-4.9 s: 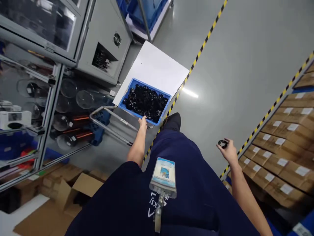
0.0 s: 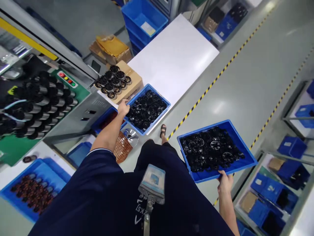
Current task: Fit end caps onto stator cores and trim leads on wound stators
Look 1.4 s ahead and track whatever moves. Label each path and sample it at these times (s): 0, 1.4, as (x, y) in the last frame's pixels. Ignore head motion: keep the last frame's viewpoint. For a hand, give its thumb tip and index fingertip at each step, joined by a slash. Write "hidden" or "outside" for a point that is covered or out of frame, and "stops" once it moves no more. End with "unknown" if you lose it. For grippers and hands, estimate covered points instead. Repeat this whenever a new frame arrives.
large blue tray of black end caps: (216, 151) (154, 95)
small blue tray of black end caps: (146, 109) (140, 116)
left hand: (132, 100)/(129, 98) (147, 127)/(144, 128)
right hand: (220, 163)/(219, 168) (163, 88)/(161, 82)

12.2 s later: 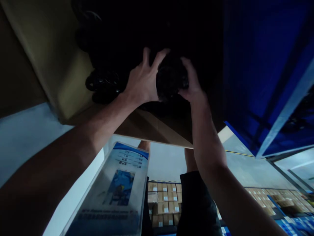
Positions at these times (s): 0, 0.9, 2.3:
handful of black end caps: (171, 77) (210, 100) hidden
left hand: (165, 97)/(165, 51) (188, 126)/(229, 56) outside
right hand: (180, 55)/(171, 63) (263, 74)/(210, 86) (243, 91)/(231, 88)

